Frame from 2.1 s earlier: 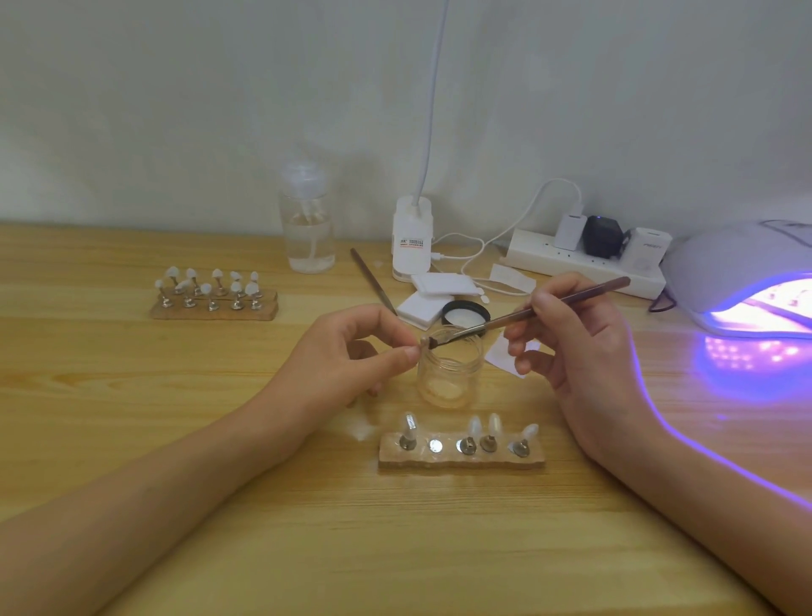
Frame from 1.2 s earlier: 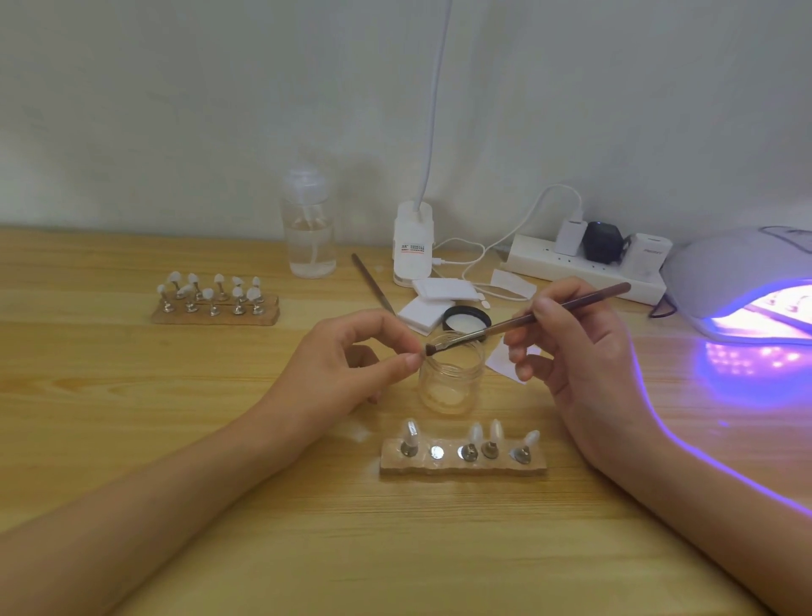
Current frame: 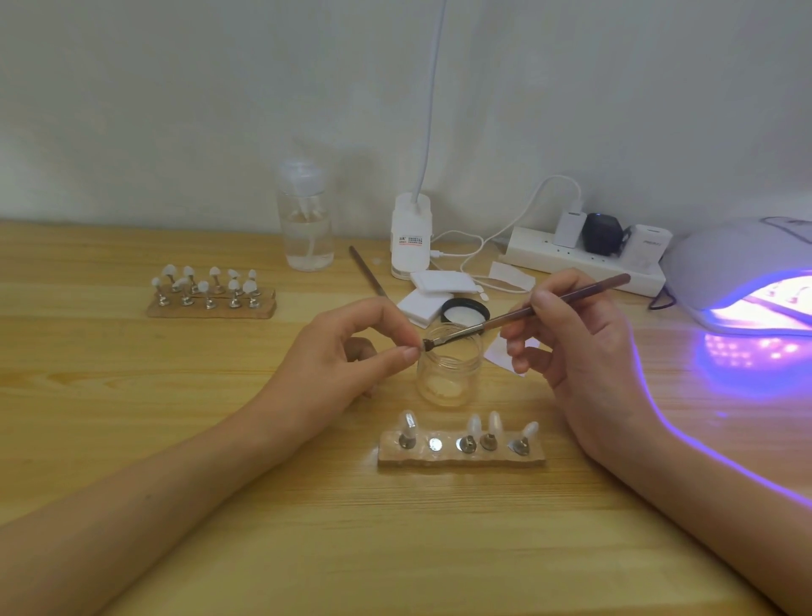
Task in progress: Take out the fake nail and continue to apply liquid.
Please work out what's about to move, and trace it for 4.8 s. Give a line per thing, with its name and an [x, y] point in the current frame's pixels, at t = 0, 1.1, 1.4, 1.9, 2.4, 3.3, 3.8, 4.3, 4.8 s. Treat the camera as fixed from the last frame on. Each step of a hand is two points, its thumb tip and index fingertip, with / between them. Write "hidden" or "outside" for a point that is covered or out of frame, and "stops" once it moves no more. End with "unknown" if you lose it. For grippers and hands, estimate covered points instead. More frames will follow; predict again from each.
brown-handled nail brush: [528, 311] [542, 307] [535, 308] [590, 304] [611, 308] [584, 305] [587, 303] [583, 303] [555, 300]
fake nail on metal peg: [422, 344] [426, 343] [427, 343] [428, 349] [427, 348] [442, 430] [435, 428] [425, 440] [425, 440]
fake nail on metal peg: [471, 434] [471, 434] [471, 434] [471, 434] [471, 434] [471, 434] [471, 434] [461, 440] [481, 474]
left hand: [422, 352]/[419, 352] [422, 352]/[415, 354] [422, 352]/[415, 352] [424, 360]/[420, 358] [423, 362]/[419, 358] [444, 444]/[448, 440] [430, 440]/[440, 439] [462, 456]/[462, 441] [476, 457]/[475, 463]
right hand: [533, 292]/[533, 301] [545, 289]/[546, 296] [536, 291]/[535, 299] [588, 284]/[600, 297] [601, 305]/[609, 295] [588, 290]/[589, 291] [595, 289]/[594, 289] [588, 286]/[590, 289] [542, 277]/[558, 289]

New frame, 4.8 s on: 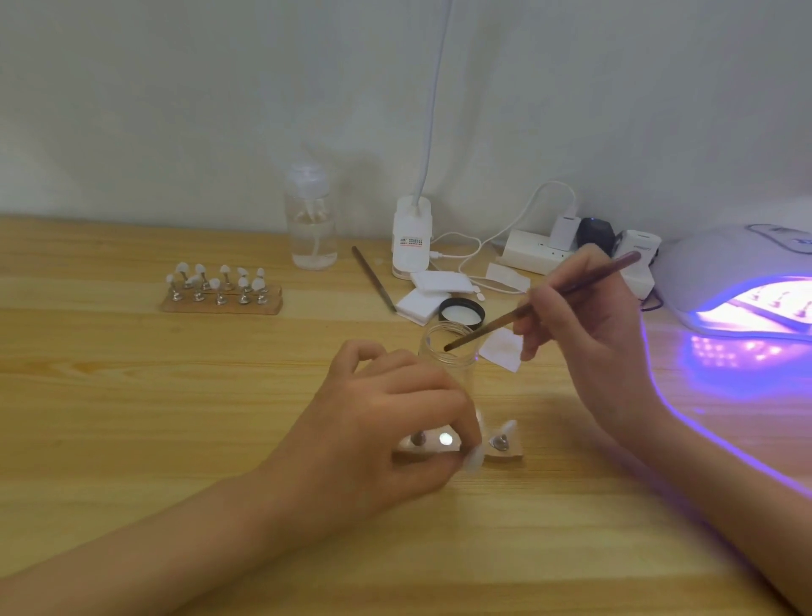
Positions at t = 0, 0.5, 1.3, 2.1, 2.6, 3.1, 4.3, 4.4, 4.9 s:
brown-handled nail brush: [543, 301] [504, 310] [528, 305] [521, 303] [526, 303] [524, 307] [517, 306] [521, 305] [513, 309]
fake nail on metal peg: [471, 457] [414, 304] [423, 336] stops
left hand: [466, 443]/[466, 448] [426, 319]/[423, 317] [418, 348]/[412, 343] stops
right hand: [531, 280]/[546, 291] [488, 295]/[501, 306] [539, 286]/[542, 298] [536, 284]/[535, 297] [534, 281]/[535, 296] [531, 284]/[534, 298] [529, 282]/[527, 299] [536, 285]/[534, 298] [528, 283]/[525, 301]

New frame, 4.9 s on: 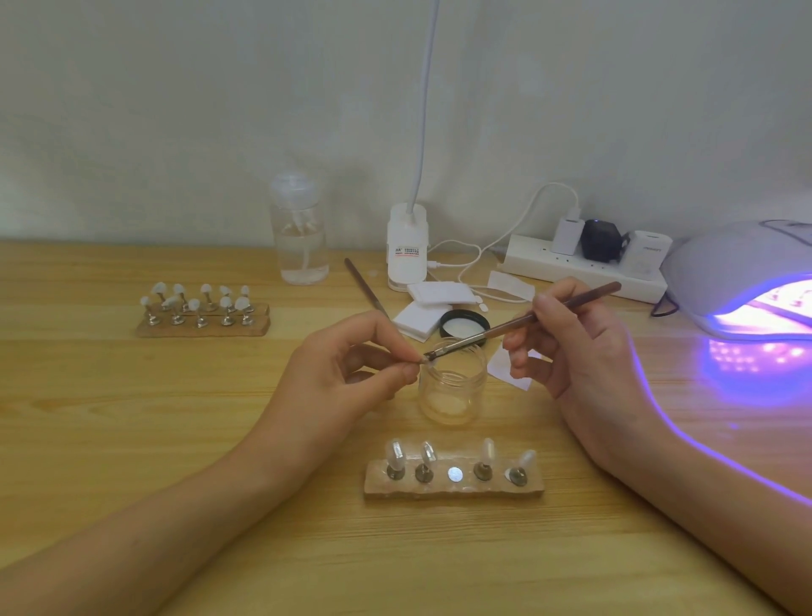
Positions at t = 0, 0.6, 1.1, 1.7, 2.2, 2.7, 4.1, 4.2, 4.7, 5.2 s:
right hand: [539, 293]/[536, 313] [536, 290]/[542, 308] [542, 288]/[545, 308] [547, 291]/[551, 306] [542, 294]/[544, 309] [537, 294]/[537, 310] [534, 292]/[537, 310] [541, 292]/[541, 307] [535, 295]/[537, 312] [545, 292]/[545, 305]

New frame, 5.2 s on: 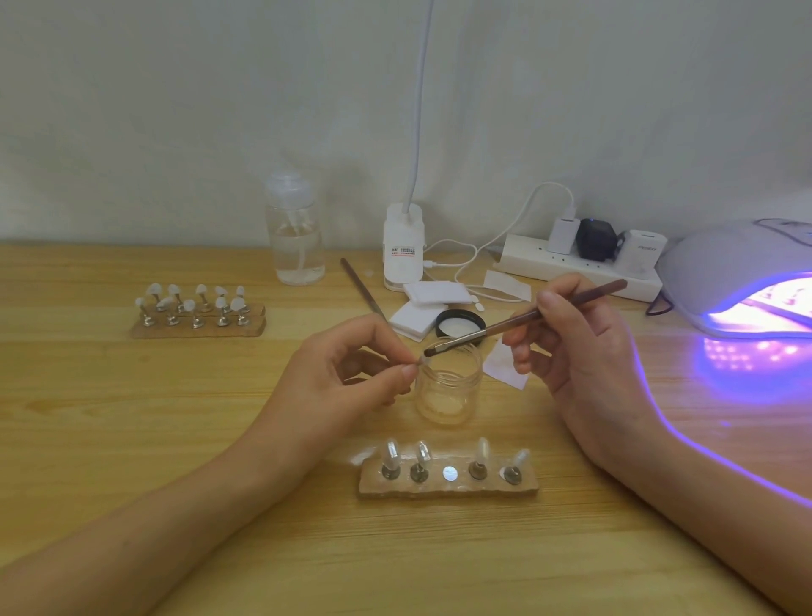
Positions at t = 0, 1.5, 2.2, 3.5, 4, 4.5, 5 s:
brown-handled nail brush: [525, 318] [530, 319] [526, 319] [530, 315] [531, 320] [562, 317] [582, 315]
right hand: [539, 291]/[539, 305] [537, 290]/[535, 308] [536, 288]/[536, 306] [544, 292]/[539, 306] [540, 293]/[539, 306] [567, 286]/[573, 304] [583, 299]/[582, 297]

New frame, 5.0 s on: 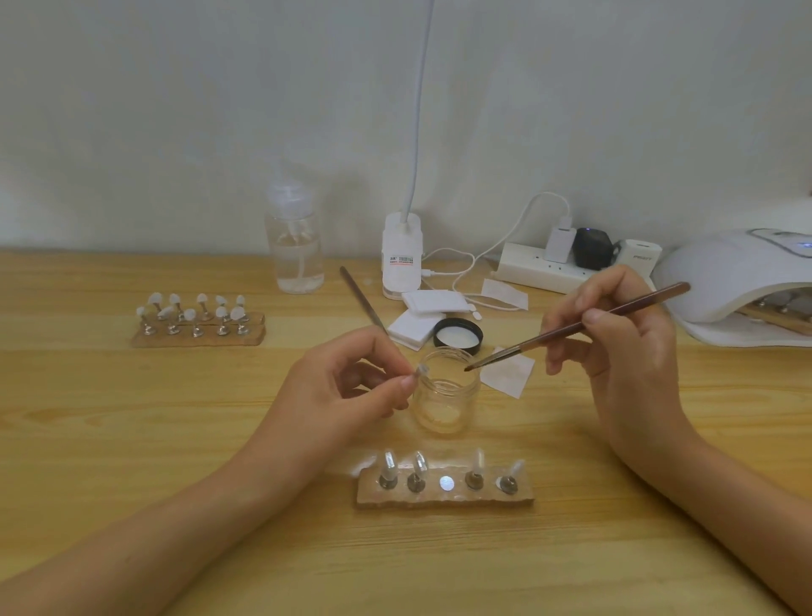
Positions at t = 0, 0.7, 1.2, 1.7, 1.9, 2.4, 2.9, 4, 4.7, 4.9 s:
brown-handled nail brush: [577, 326] [574, 331] [564, 333] [562, 332] [564, 328] [556, 318] [496, 337] [516, 330] stops
fake nail on metal peg: [417, 474] [417, 474] [417, 474] [399, 484] stops
fake nail on metal peg: [421, 371] [452, 451] [445, 466] [424, 479] stops
fake nail on metal peg: [476, 471] [476, 471] [476, 471] [457, 479] [459, 472] [471, 488] [409, 343] [417, 366] stops
wooden five-slot nail holder: [445, 489] [445, 489] [445, 489] [433, 496] [434, 493] [427, 497] stops
left hand: [418, 384]/[409, 386] [449, 470]/[461, 460] [453, 486]/[453, 476] [441, 509]/[444, 467] [475, 495]/[462, 473] [473, 480]/[470, 493] [416, 357]/[408, 355] [413, 378]/[406, 374] stops
right hand: [577, 310]/[577, 309] [583, 314]/[580, 316] [573, 312]/[570, 314] [570, 309]/[568, 314] [575, 303]/[569, 311] [564, 280]/[550, 310] [487, 313]/[480, 336] [530, 310]/[527, 320] stops

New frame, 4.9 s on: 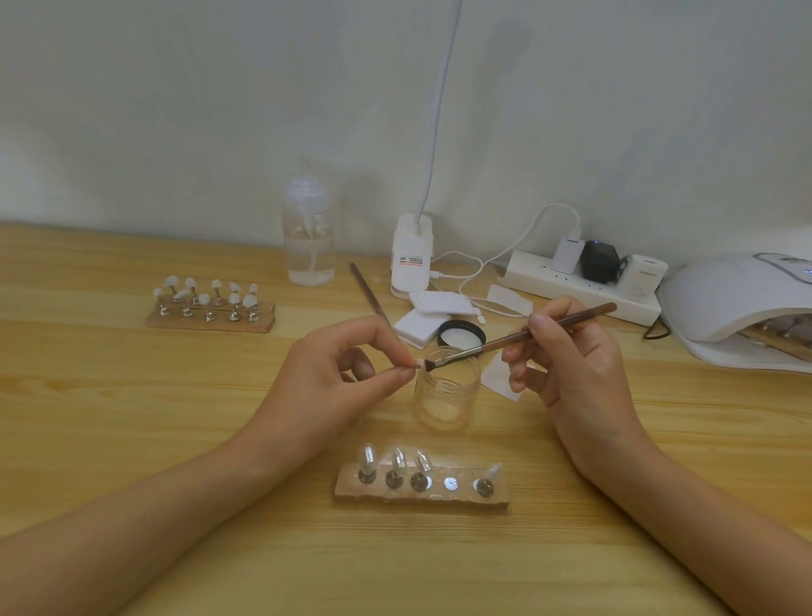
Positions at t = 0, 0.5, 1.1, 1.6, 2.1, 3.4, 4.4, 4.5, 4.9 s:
fake nail on metal peg: [421, 365] [423, 365] [421, 365] [424, 367] [423, 366] [413, 350] [424, 364] stops
left hand: [416, 373]/[411, 370] [415, 373]/[412, 371] [413, 372]/[410, 368] [415, 374]/[408, 373] [415, 373]/[408, 373] [411, 354]/[412, 354] [420, 369]/[417, 369] stops
right hand: [534, 315]/[527, 326] [540, 313]/[532, 325] [534, 315]/[526, 326] [535, 312]/[533, 324] [536, 313]/[533, 326] [545, 308]/[544, 319] [535, 311]/[531, 323] [537, 309]/[533, 321] [531, 310]/[526, 324]

